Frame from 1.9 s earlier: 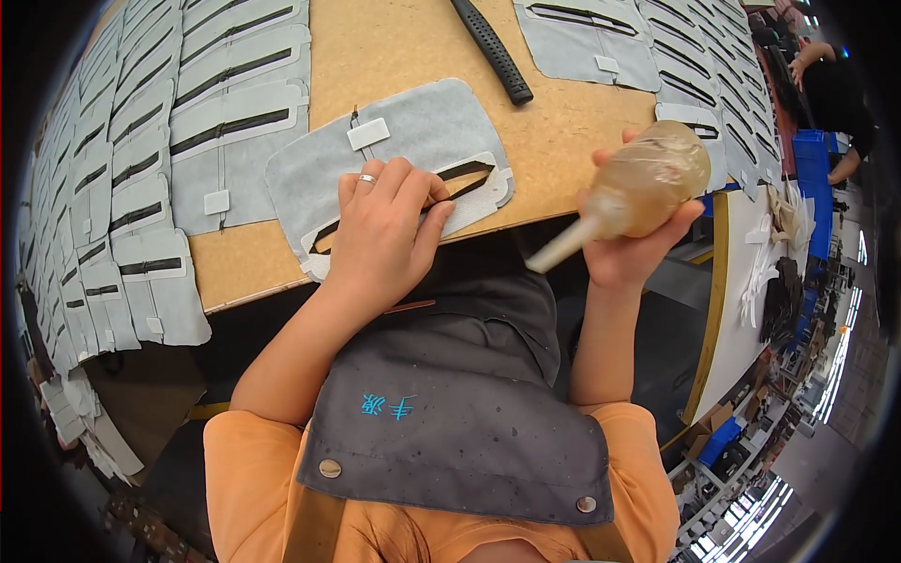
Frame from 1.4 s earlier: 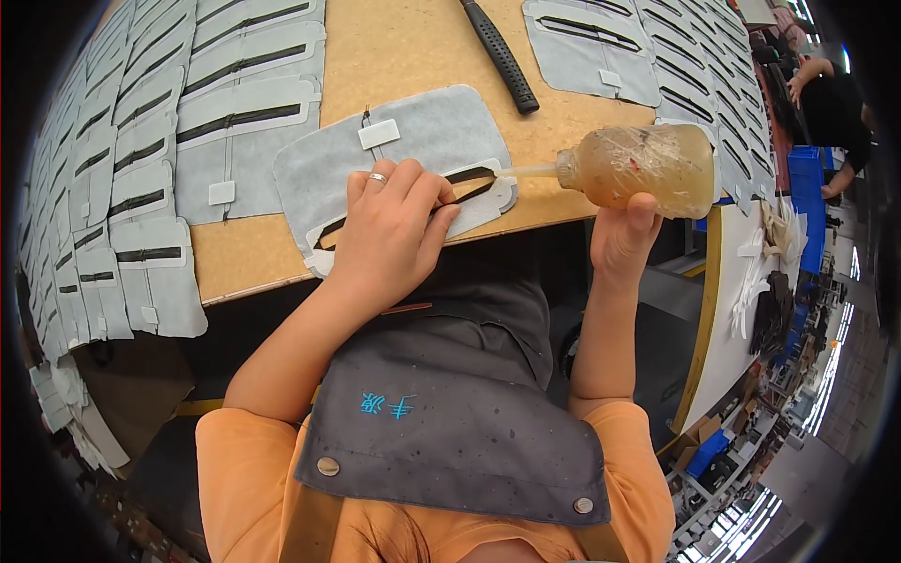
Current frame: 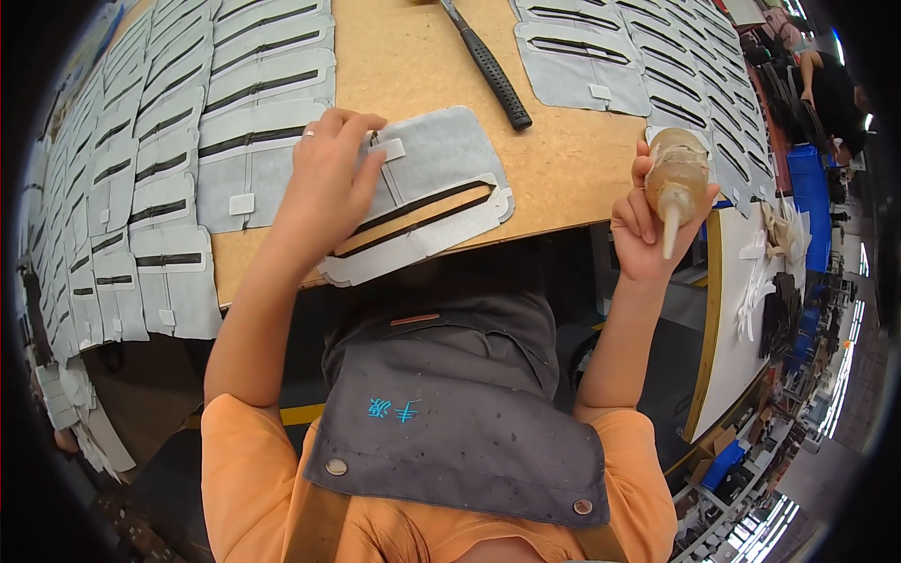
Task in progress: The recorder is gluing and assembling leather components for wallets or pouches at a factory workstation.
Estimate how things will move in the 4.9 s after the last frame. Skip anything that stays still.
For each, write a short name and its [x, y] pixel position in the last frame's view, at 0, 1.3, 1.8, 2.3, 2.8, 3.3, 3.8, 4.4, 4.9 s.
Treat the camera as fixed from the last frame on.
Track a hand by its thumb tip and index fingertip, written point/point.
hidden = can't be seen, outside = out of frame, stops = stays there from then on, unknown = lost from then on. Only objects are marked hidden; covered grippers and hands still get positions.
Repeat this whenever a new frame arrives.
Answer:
translucent glue squeeze bottle: [677, 180] [636, 193] [622, 181] [636, 184] [632, 221] [618, 235] [674, 223] [677, 265] [678, 231]
grey slotted leather panel: [415, 190] [424, 229] [425, 229] [426, 229] [426, 226] [425, 230] [435, 211] [562, 106] [594, 101]
left hand: [373, 156]/[377, 127] [467, 229]/[471, 208] [470, 229]/[469, 209] [473, 229]/[472, 210] [467, 221]/[467, 207] [468, 224]/[466, 213] [471, 204]/[470, 195] [599, 90]/[602, 89] [511, 154]/[511, 146]
right hand: [721, 190]/[647, 146] [655, 211]/[633, 177] [599, 201]/[624, 168] [637, 208]/[632, 164] [637, 240]/[632, 201] [584, 268]/[625, 216] [712, 246]/[649, 183] [706, 286]/[672, 236] [703, 259]/[679, 209]

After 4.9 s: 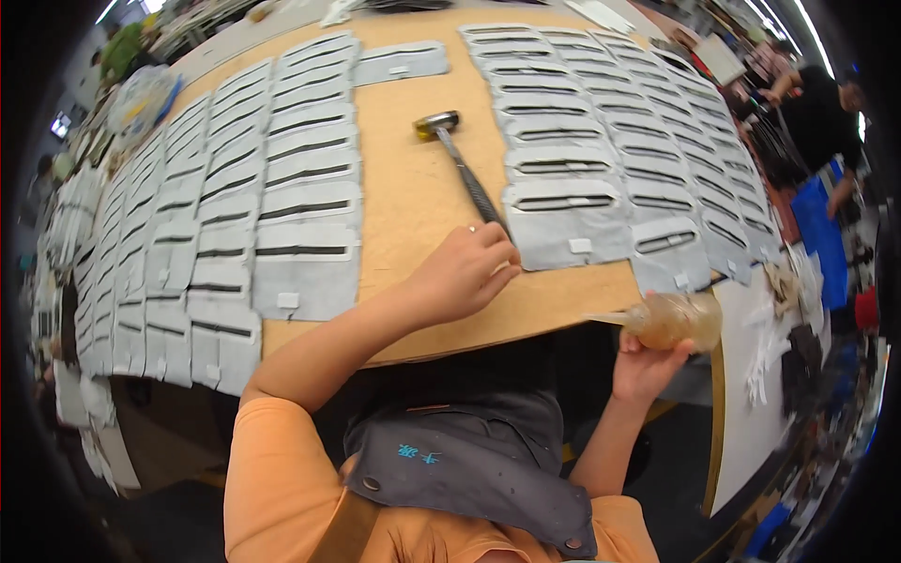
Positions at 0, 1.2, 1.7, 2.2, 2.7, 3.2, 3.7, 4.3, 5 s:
translucent glue squeeze bottle: [670, 321] [739, 416] [715, 463] [759, 406] [468, 296] [360, 182] [422, 190] [534, 290] [629, 271]
crumpled beige cloth: [783, 289] [783, 289] [795, 304] [739, 269] [329, 188] [234, 177] [299, 151] [280, 301] [162, 248]
left hand: [509, 269]/[510, 262] [741, 318]/[736, 310] [800, 304]/[793, 308] [704, 259]/[695, 256] [318, 279]/[318, 230] [190, 245]/[235, 214] [295, 236]/[293, 211] [206, 299]/[224, 276] [281, 315]/[273, 282]
right hand: [694, 343]/[673, 300] [720, 400]/[737, 401] [707, 461]/[720, 454] [741, 435]/[763, 369] [458, 339]/[496, 256] [367, 227]/[372, 184] [438, 222]/[429, 182] [559, 318]/[534, 255] [630, 245]/[654, 220]

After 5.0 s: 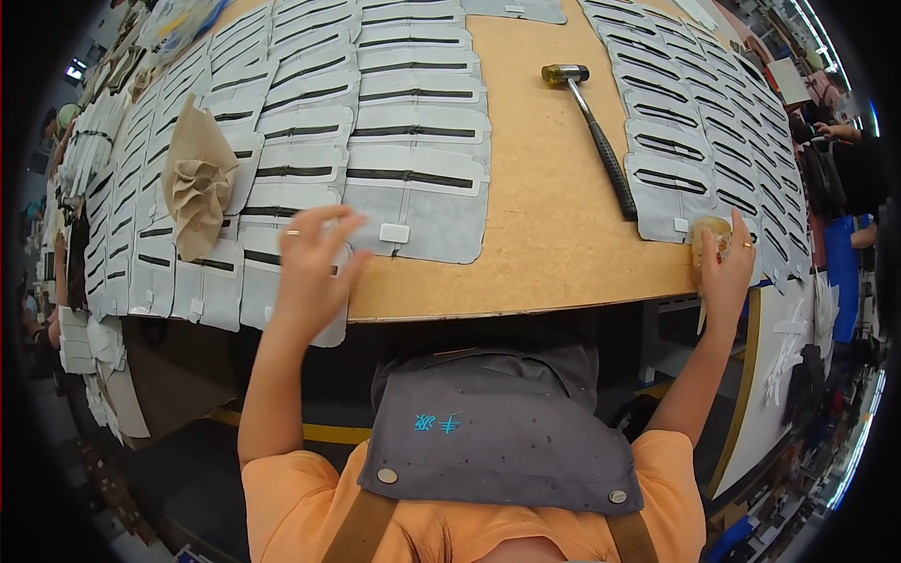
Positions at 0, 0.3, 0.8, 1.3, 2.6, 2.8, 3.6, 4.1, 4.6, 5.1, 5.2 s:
grey slotted leather panel: [415, 204] [412, 206] [483, 258] [479, 259] [473, 259] [480, 257] [470, 255] [471, 258] stops
left hand: [358, 256]/[356, 218] [399, 263]/[414, 253] [512, 310]/[522, 297] [522, 263]/[532, 236] [400, 256]/[407, 213] [406, 248]/[408, 210] [405, 236]/[412, 210] [405, 230]/[409, 205] [489, 264]/[498, 243] [490, 259]/[497, 218] [492, 254]/[498, 216]
right hand: [710, 230]/[731, 212] [574, 228]/[583, 198] [556, 217]/[548, 215] [550, 229]/[541, 199] [520, 260]/[517, 233] [446, 287]/[428, 259] [447, 283]/[424, 257] [454, 277]/[417, 255] [500, 205]/[496, 191] [537, 224]/[530, 198] [540, 228]/[531, 203]

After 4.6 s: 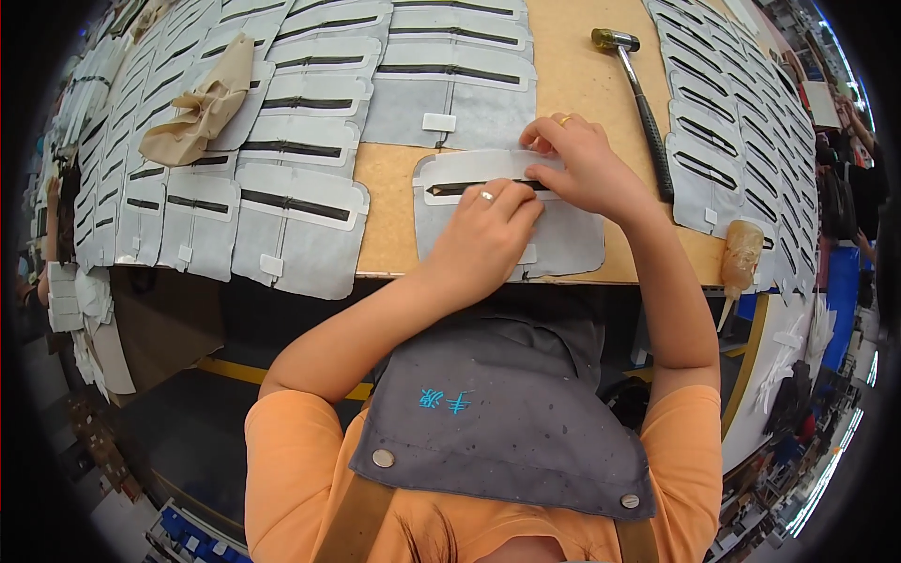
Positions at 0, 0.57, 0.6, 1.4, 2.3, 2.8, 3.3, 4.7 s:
left hand: [519, 224]/[532, 203] [519, 218]/[533, 176] [521, 214]/[534, 174] [513, 202]/[538, 180] [470, 213]/[489, 198] [467, 223]/[498, 201] [471, 217]/[492, 195] [455, 258]/[484, 237]
right hand: [538, 163]/[534, 148] [576, 189]/[573, 160] [576, 193]/[571, 166] [561, 211]/[563, 179] [520, 214]/[510, 197] [528, 226]/[514, 206] [521, 223]/[516, 194] [637, 133]/[632, 96]

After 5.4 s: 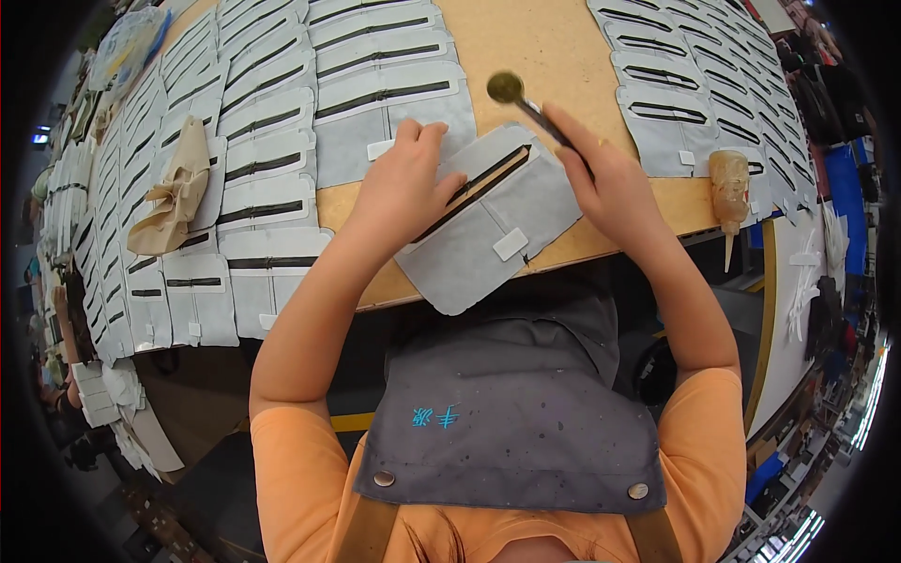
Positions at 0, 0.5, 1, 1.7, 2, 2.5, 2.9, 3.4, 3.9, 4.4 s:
grey slotted leather panel: [487, 217] [465, 183] [458, 193] [472, 184] [467, 188] [467, 194] stops
black-handled mallet: [549, 127] [545, 67] stops
left hand: [455, 169]/[444, 149] [487, 269]/[492, 272] [498, 223]/[510, 201] [490, 225]/[510, 207] [481, 232]/[506, 217] [460, 243]/[467, 228] [459, 245]/[471, 230] [453, 260]/[472, 241] [452, 256]/[478, 233] [446, 260]/[455, 233]
right hand: [562, 158]/[549, 111] [547, 153]/[543, 131] [552, 215]/[548, 198] [543, 226]/[537, 195] [551, 229]/[538, 210] [502, 238]/[499, 215] [500, 242]/[491, 230] [503, 251]/[494, 244] [530, 244]/[512, 223] [485, 251]/[474, 226]

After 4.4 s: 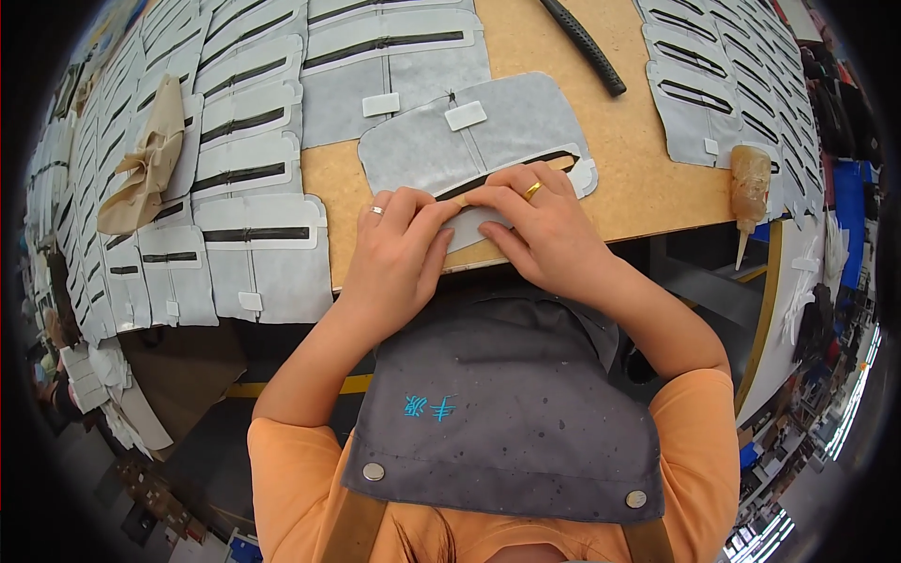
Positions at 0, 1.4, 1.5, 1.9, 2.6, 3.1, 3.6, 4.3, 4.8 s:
translucent glue squeeze bottle: [750, 187] [750, 187] [750, 187] [750, 187] [750, 187] [756, 185] [715, 184] [692, 192] [691, 206]
grey slotted leather panel: [476, 163] [480, 157] [476, 158] [478, 163] [464, 192] [469, 166] [459, 182] stops
black-handled mallet: [577, 37] [580, 228] [643, 206] [697, 212] [568, 59] stops
left hand: [445, 233]/[457, 203] [465, 261]/[486, 229] [466, 264]/[483, 231] [465, 264]/[485, 235] [404, 290]/[425, 267] [479, 250]/[476, 224] [517, 218]/[521, 195] [523, 209]/[522, 203] [524, 209]/[522, 203]
right hand: [489, 225]/[479, 197] [631, 279]/[610, 228] [647, 276]/[648, 215] [646, 273]/[651, 220] [705, 116]/[720, 90] [770, 175]/[744, 174] [716, 217]/[699, 162] [691, 220]/[689, 158] [673, 241]/[703, 160]

